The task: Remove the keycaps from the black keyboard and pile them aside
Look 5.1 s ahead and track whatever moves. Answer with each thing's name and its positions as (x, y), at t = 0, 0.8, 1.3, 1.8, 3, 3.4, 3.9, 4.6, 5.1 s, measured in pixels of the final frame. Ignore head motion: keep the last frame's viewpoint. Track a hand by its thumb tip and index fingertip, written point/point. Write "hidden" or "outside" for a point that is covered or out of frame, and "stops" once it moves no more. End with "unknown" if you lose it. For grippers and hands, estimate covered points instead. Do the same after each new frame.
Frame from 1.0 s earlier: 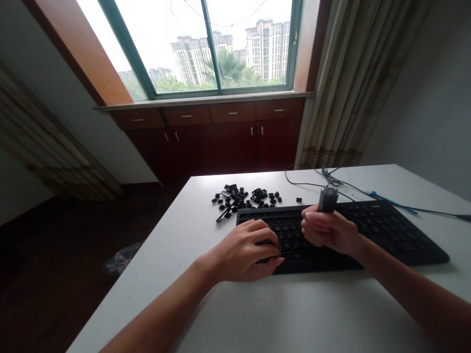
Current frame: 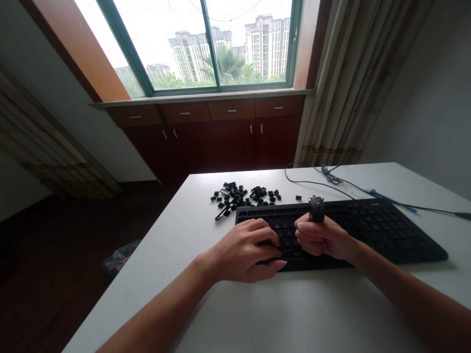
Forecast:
dark keycap puller tool: (316, 215) (290, 191) (296, 200) (298, 209) (297, 205) (301, 217) (314, 203) stops
left hand: (284, 264)/(283, 261) (268, 233)/(275, 226) (270, 232)/(276, 231) (283, 253)/(292, 214) (286, 253)/(287, 214) (282, 253)/(288, 214) (284, 245)/(288, 219) (243, 207)/(246, 207) (232, 204)/(236, 200)
right hand: (300, 224)/(322, 237) (273, 187)/(288, 208) (277, 193)/(289, 219) (277, 203)/(286, 228) (278, 202)/(283, 222) (281, 209)/(286, 233) (289, 197)/(298, 220) stops

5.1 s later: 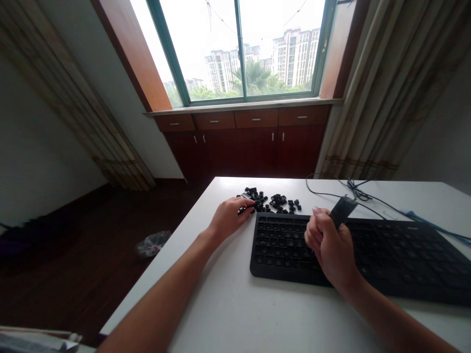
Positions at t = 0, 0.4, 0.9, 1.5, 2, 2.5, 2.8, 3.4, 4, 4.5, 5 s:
dark keycap puller tool: (336, 217) (336, 216) (337, 216) (336, 217) (311, 198) (306, 204) (310, 206) (312, 209) (307, 206) (313, 213) (332, 205)
long black spacebar keycap: (242, 210) (230, 197) (235, 206) (239, 209) (238, 204) stops
left hand: (253, 208)/(257, 204) (232, 192)/(231, 187) (237, 198)/(237, 198) (243, 195)/(246, 195) (290, 247)/(292, 237) (291, 247)/(294, 240) (290, 251)/(297, 226) (302, 253)/(296, 217) (303, 255)/(296, 215) (317, 244)/(299, 209) (306, 265)/(296, 227)
right hand: (310, 208)/(324, 232) (311, 208)/(324, 233) (310, 208)/(324, 233) (317, 205)/(320, 230) (293, 191)/(304, 214) (290, 195)/(299, 221) (291, 200)/(299, 223) (292, 203)/(298, 226) (287, 201)/(297, 224) (294, 206)/(300, 230) (310, 196)/(317, 219)

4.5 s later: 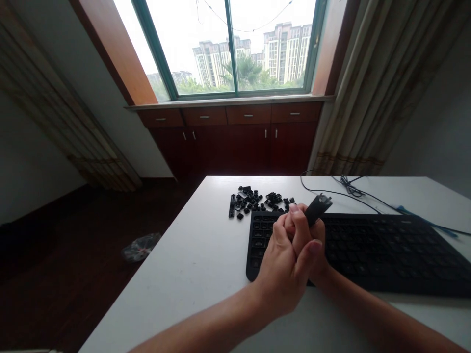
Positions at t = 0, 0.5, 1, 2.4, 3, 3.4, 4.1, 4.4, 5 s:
dark keycap puller tool: (312, 213) (331, 203) (324, 204) (310, 203) (321, 196) (310, 198) (306, 197) (304, 197) (313, 203)
left hand: (317, 245)/(297, 208) (305, 266)/(294, 227) (265, 214)/(269, 210) (294, 247)/(285, 201) (279, 233)/(272, 230) (258, 210)/(261, 207) (291, 241)/(297, 232) (291, 239)/(296, 232) (300, 247)/(295, 211)
right hand: (292, 206)/(299, 231) (308, 195)/(316, 218) (301, 198)/(311, 214) (287, 207)/(299, 222) (300, 194)/(313, 209) (291, 197)/(303, 213) unknown

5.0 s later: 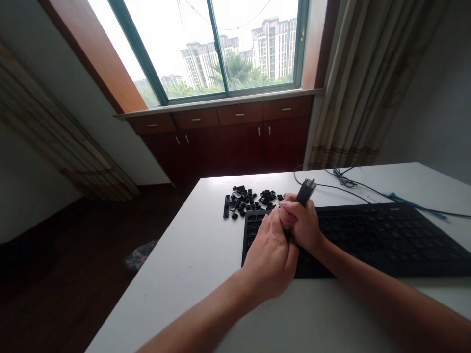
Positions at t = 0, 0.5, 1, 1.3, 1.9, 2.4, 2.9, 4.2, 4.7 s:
dark keycap puller tool: (302, 198) (307, 195) (302, 192) (297, 197) (311, 207) (317, 223) (310, 188) (318, 204) (307, 211)
black keyboard: (354, 240) (354, 240) (354, 240) (354, 240) (354, 240) (354, 240) (354, 240) (351, 242) (338, 250)
left hand: (293, 242)/(287, 207) (288, 233)/(293, 217) (264, 214)/(268, 207) (267, 219)/(272, 210) (296, 248)/(288, 207) (296, 249)/(297, 212) (297, 247)/(290, 229) (301, 288)/(298, 209) (278, 297)/(286, 213)
right hand: (281, 202)/(293, 217) (287, 197)/(299, 208) (283, 192)/(298, 207) (278, 193)/(290, 216) (288, 201)/(298, 228) (286, 208)/(298, 237) (292, 183)/(303, 202) (307, 204)/(319, 208) (298, 211)/(309, 211)

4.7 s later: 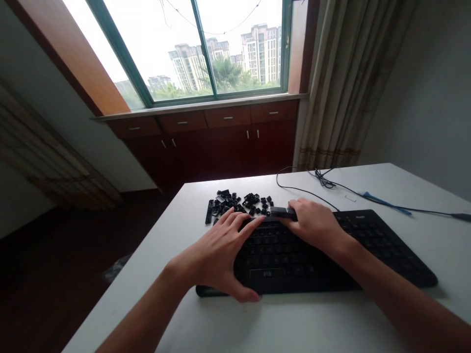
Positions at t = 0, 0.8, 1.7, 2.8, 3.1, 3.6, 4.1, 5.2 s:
dark keycap puller tool: (288, 214) (275, 191) (257, 209) (280, 203) (284, 196) (285, 194) (276, 202) (291, 194)
left hand: (255, 305)/(266, 217) (234, 205)/(254, 202) (263, 263)/(258, 218) (262, 245)/(261, 228) (256, 240)/(255, 241) (250, 211)/(252, 211) (252, 217)/(270, 207) (272, 244)/(276, 229)
right hand: (280, 214)/(290, 214) (261, 182)/(265, 204) (237, 211)/(254, 230) (258, 199)/(271, 218) (265, 189)/(271, 212) (273, 184)/(272, 202) (257, 195)/(265, 224) (271, 191)/(286, 213)

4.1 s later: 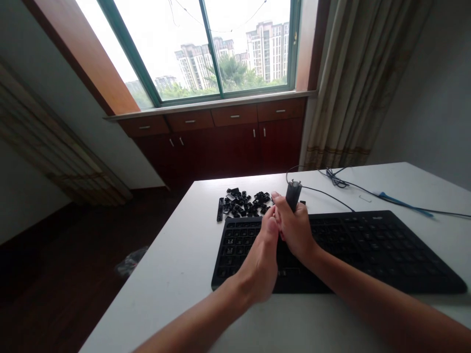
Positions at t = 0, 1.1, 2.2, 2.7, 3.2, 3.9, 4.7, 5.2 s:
dark keycap puller tool: (291, 200) (307, 192) (303, 205) (311, 193) (324, 191) (303, 197) (323, 206) (327, 195)
left hand: (268, 215)/(284, 205) (287, 243)/(290, 228) (308, 240)/(292, 208) (323, 268)/(297, 220) (287, 239)/(288, 235) (299, 250)/(291, 208) (304, 245)/(303, 214) (280, 230)/(287, 229)
right hand: (272, 193)/(280, 222) (286, 189)/(301, 211) (280, 201)/(294, 228) (287, 188)/(302, 216) (301, 188)/(317, 211) (282, 197)/(295, 216) (299, 196)/(311, 224) (304, 191)/(321, 215)

